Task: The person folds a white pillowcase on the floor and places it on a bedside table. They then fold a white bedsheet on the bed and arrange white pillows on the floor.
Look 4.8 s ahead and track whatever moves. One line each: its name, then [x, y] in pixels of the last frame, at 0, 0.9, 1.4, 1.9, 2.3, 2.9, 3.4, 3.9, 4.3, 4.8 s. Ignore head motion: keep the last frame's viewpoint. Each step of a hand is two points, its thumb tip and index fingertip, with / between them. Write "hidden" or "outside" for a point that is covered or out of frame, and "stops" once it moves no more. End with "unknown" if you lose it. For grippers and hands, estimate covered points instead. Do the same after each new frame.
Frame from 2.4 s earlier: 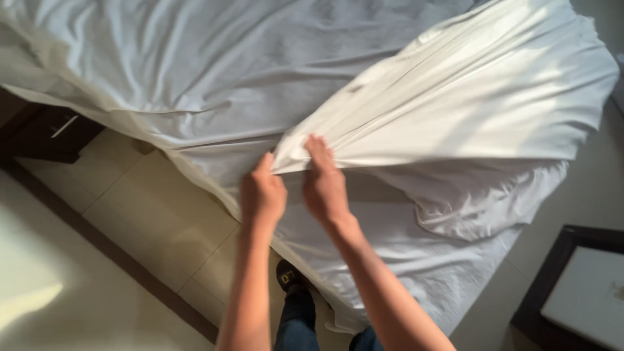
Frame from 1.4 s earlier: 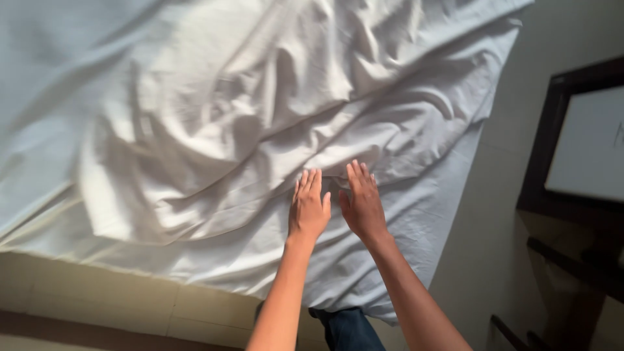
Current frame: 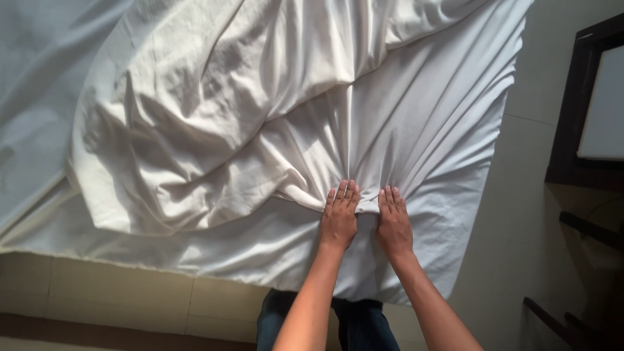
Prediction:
white bedsheet: [297, 102] [297, 171] [305, 173] [316, 170] [321, 164] [313, 167] [311, 165] [307, 170] [308, 172] [294, 182]
left hand: [351, 210]/[356, 186] [350, 316]/[353, 290] [409, 282]/[396, 243] [430, 230]/[418, 195] [416, 216]/[418, 195] [402, 300]/[410, 287] [396, 345]/[399, 313] [375, 273]/[335, 237] [345, 258]/[343, 233] [325, 267]/[313, 241]
right hand: [382, 212]/[383, 190] [379, 322]/[380, 297] [433, 254]/[447, 225] [436, 200]/[441, 171] [443, 190]/[438, 178] [436, 302]/[435, 289] [425, 344]/[432, 330] [391, 232]/[428, 214] [418, 231]/[425, 209] [330, 278]/[339, 254]

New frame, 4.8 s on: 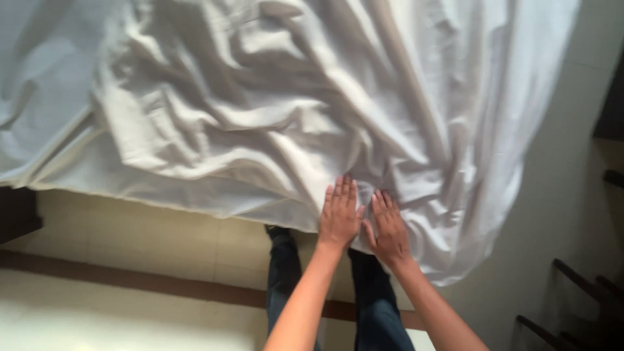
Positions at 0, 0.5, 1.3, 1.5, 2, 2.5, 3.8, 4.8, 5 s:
white bedsheet: [336, 112] [352, 103] [338, 97] outside stops
left hand: [363, 207]/[351, 181] [307, 195]/[316, 181] [195, 207]/[192, 184] [228, 221]/[216, 196] [346, 192]/[327, 144] unknown
right hand: [369, 216]/[379, 191] [327, 215]/[327, 198] [210, 222]/[213, 196] [252, 226]/[250, 196] [443, 201]/[471, 143] unknown

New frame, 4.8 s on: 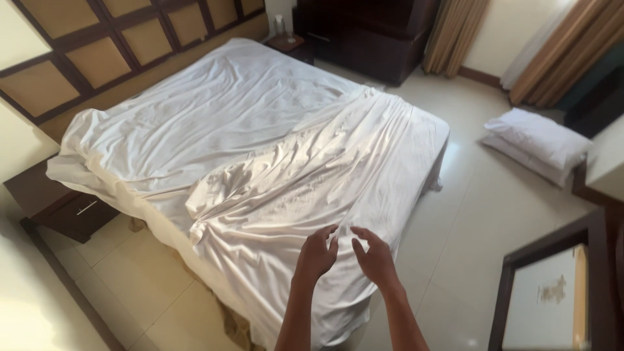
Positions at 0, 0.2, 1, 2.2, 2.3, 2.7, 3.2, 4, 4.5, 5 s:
left hand: [336, 237]/[336, 224] [369, 231]/[366, 220] [412, 212]/[406, 203] [464, 130]/[459, 124] [461, 127]/[455, 122] [456, 109]/[452, 104] [461, 91]/[456, 88] [491, 66]/[486, 64] [476, 60]/[470, 58] [505, 44]/[497, 39]
right hand: [354, 240]/[353, 227] [388, 233]/[385, 219] [433, 207]/[427, 196] [485, 125]/[480, 119] [483, 120]/[479, 115] [476, 106]/[472, 101] [478, 88]/[474, 83] [506, 63]/[501, 59] [493, 49]/[488, 46] [518, 31]/[513, 28]

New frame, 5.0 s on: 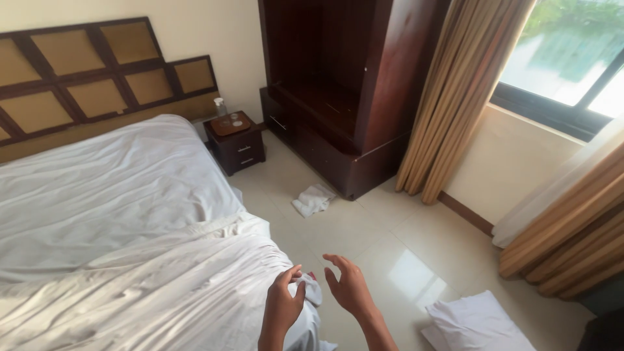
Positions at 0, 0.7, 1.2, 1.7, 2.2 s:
left hand: [303, 284]/[299, 266] [310, 292]/[308, 274] [308, 291]/[306, 274] [379, 263]/[373, 248] [394, 258]/[386, 246]
right hand: [326, 270]/[326, 257] [332, 284]/[329, 271] [330, 283]/[326, 270] [402, 250]/[396, 240] [418, 243]/[412, 234]

